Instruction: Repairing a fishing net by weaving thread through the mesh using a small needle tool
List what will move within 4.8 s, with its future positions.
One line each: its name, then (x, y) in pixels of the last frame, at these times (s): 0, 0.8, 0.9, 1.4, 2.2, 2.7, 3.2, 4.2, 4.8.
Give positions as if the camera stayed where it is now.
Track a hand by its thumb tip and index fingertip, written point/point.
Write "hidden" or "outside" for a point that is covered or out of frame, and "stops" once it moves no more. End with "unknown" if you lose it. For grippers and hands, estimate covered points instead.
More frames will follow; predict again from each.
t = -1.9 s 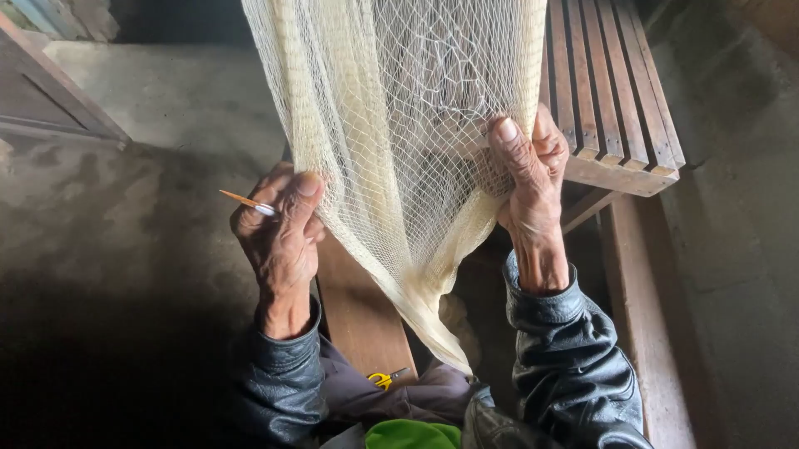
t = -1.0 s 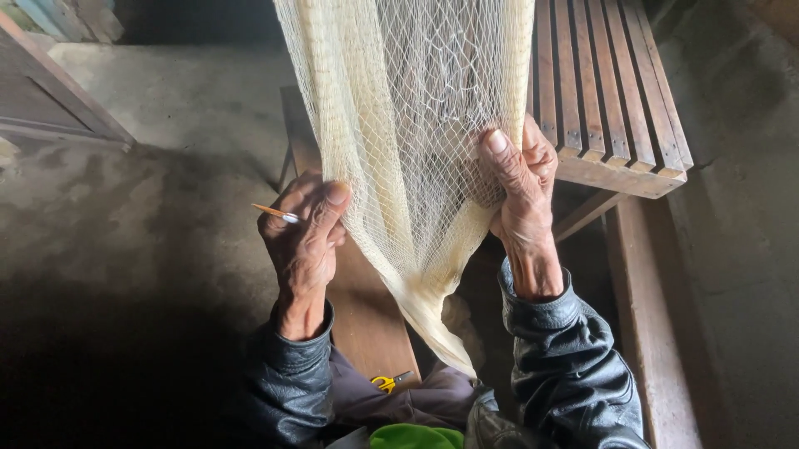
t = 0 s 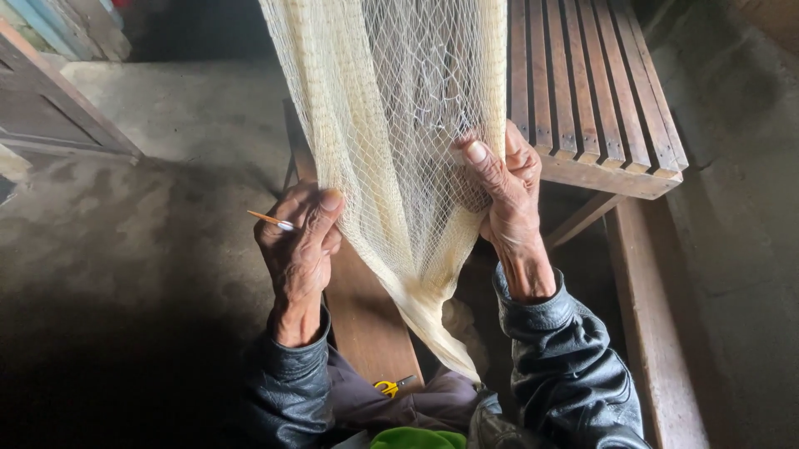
cream fishing net: (402, 156) (425, 153) (423, 152) (423, 145) (439, 139) (446, 135) (447, 129) (430, 151) (393, 151)
wooden netting needle with white thread: (285, 226) (356, 217) (376, 211) (354, 218) (362, 232) (373, 223) (399, 123) (318, 175) (272, 192)
left hand: (335, 192)/(327, 190) (369, 212)/(384, 191) (386, 206)/(391, 187) (360, 216)/(364, 204) (365, 226)/(372, 220) (380, 222)/(379, 220) (405, 124)/(409, 117) (357, 154)/(353, 161) (312, 171)/(311, 174)
right hand: (471, 147)/(470, 133) (466, 146)/(464, 134) (467, 144)/(464, 133) (475, 146)/(472, 124) (532, 86)/(528, 61) (540, 76)/(538, 58) (507, 90)/(507, 69) (508, 99)/(508, 92) (464, 107)/(466, 95)

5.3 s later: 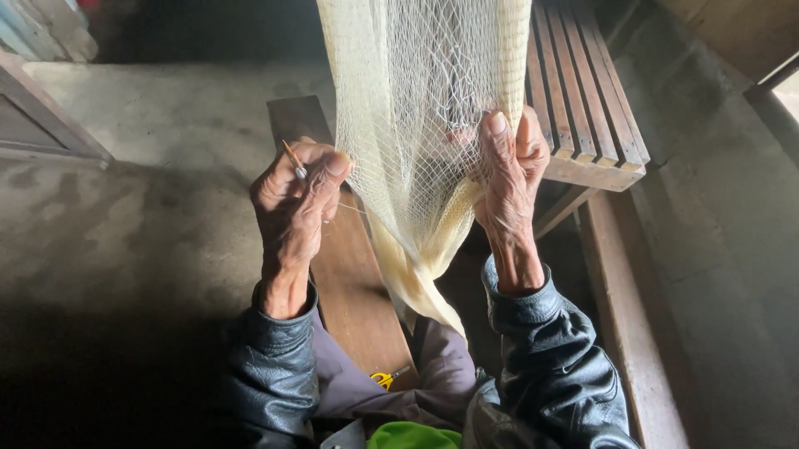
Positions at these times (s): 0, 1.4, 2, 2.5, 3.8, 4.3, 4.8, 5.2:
cream fishing net: (418, 137) (403, 101) (393, 99) (392, 104) (395, 113) (395, 117) (396, 114) (412, 106)
wooden netting needle with white thread: (302, 175) (294, 166) (299, 170) (300, 170) (312, 208) (311, 214) (323, 211) (318, 178)
left hand: (340, 159)/(338, 163) (329, 149)/(328, 154) (333, 151)/(329, 156) (324, 142)/(325, 142) (343, 172)/(337, 177) (346, 182)/(338, 185) (341, 176)/(343, 178) (319, 174)/(339, 170)
right hand: (492, 118)/(490, 110) (477, 77)/(476, 83) (458, 113)/(458, 109) (456, 113)/(455, 108) (450, 109)/(446, 102) (424, 130)/(441, 102) (437, 129)/(440, 108) (434, 126)/(438, 108)

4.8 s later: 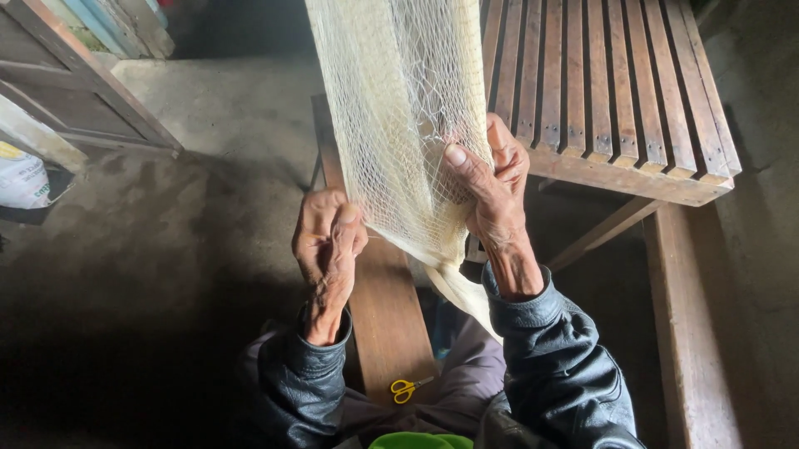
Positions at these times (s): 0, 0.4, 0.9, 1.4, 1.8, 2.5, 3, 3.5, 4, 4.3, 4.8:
cream fishing net: (406, 137) (422, 130) (419, 131) (418, 124) (420, 125) (418, 119) (418, 121) (418, 124) (419, 127) stops
wooden netting needle with white thread: (325, 239) (321, 206) (388, 197) (417, 172) (422, 164) (424, 156) stops
left hand: (345, 203)/(348, 204) (321, 202)/(345, 195) (396, 204)/(399, 177) (422, 187)/(415, 159) (423, 183)/(414, 154) (424, 176)/(418, 151) (424, 178)/(419, 151) (422, 181)/(417, 154) stops
right hand: (450, 155)/(456, 130) (445, 153)/(452, 131) (444, 153)/(452, 126) (444, 159)/(449, 132) (445, 159)/(446, 138) (443, 156)/(446, 129) (442, 158)/(444, 134) (444, 162)/(448, 136) (443, 166)/(449, 141) (438, 166)/(450, 143) (438, 162)/(449, 138)

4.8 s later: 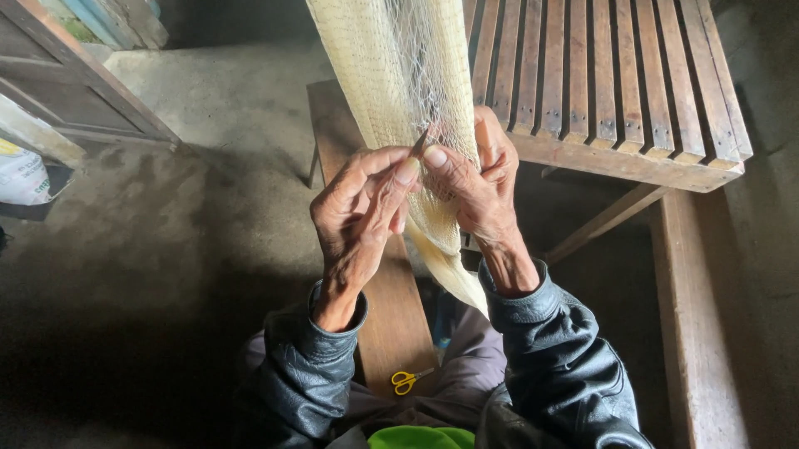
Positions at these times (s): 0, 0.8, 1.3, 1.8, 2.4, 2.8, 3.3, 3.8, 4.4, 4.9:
wooden netting needle with white thread: (417, 150) (415, 150) (412, 154) (409, 146) (407, 128) (400, 130) (391, 163) (404, 125) (413, 149) (401, 135)
left hand: (410, 177)/(407, 144) (413, 168)/(406, 139) (399, 171)/(390, 129) (405, 156)/(404, 125) (382, 188)/(393, 111) (398, 175)/(385, 115) (341, 128)/(382, 126) (396, 175)/(402, 112) (417, 157)/(397, 141) (390, 140)/(387, 138)
right hand: (428, 152)/(441, 126) (427, 160)/(439, 126) (435, 151)/(426, 120) (461, 132)/(454, 117) (438, 140)/(431, 118) (441, 148)/(436, 129) (437, 154)/(436, 127) (442, 149)/(440, 125) (440, 147)/(440, 137) (441, 151)/(445, 153)

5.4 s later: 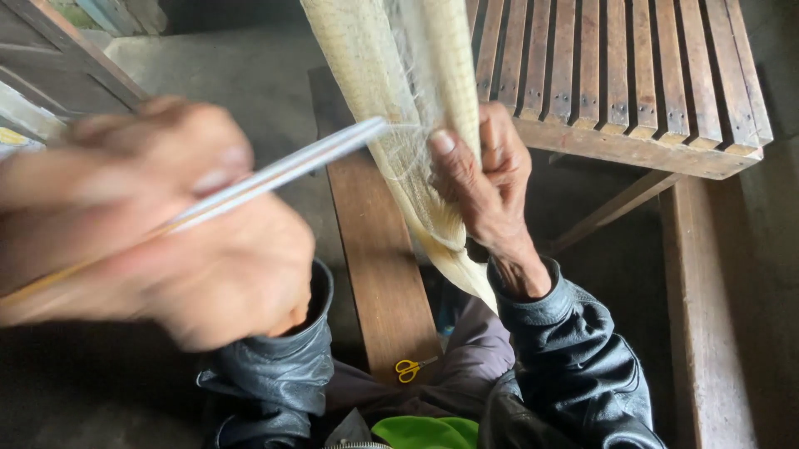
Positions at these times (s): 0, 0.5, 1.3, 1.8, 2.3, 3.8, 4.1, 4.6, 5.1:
cream fishing net: (416, 110) (432, 116) (429, 110) (422, 107) (430, 110) (431, 98) (429, 108) (418, 109) (412, 109)
wooden netting needle with white thread: (212, 207) (189, 251) (363, 203) (331, 214) (306, 200) (341, 222) (345, 238) (348, 242) (374, 260)
left hand: (142, 262)/(135, 222) (103, 274)/(124, 249) (425, 180)/(428, 167) (389, 186)/(390, 178) (367, 163)/(367, 155) (394, 172)/(413, 160) (316, 176)/(356, 167) (292, 190)/(331, 191) (364, 191)/(401, 205)
right hand: (443, 142)/(456, 150) (471, 125)/(484, 139) (473, 122)/(481, 115) (469, 120)/(471, 104) (460, 125)/(467, 106) (477, 123)/(490, 113) (471, 132)/(480, 118) (451, 133)/(462, 119) (439, 136)/(451, 115)

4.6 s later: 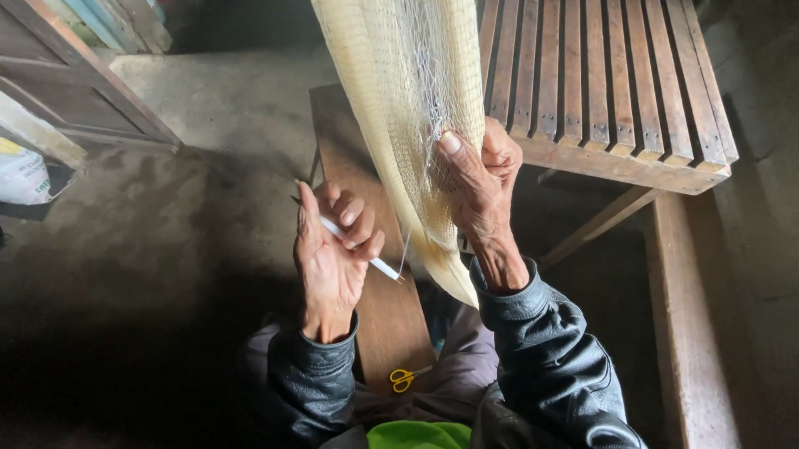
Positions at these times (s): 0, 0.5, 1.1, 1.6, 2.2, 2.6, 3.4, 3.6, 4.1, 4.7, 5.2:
wooden netting needle with white thread: (350, 239) (374, 256) (341, 212) (357, 195) (324, 185) (341, 198) (381, 223) (391, 232) (391, 243) (373, 221) (387, 200)
left hand: (299, 190)/(336, 191) (365, 192)/(400, 205) (401, 167)/(391, 149) (419, 151)/(408, 129) (385, 139)/(382, 136) (396, 155)/(385, 134) (449, 196)/(442, 178) (444, 201)/(441, 188) (454, 217)/(445, 224) (429, 169)/(424, 150) (429, 156)/(432, 146)
right hand: (445, 140)/(455, 128) (434, 142)/(446, 124) (434, 148)/(443, 136) (420, 152)/(436, 138) (429, 151)/(444, 140) (433, 154)/(448, 142) (434, 154)/(446, 137) (433, 156)/(448, 133) (480, 161)/(480, 129) (470, 153)/(449, 136) (459, 147)/(438, 128)

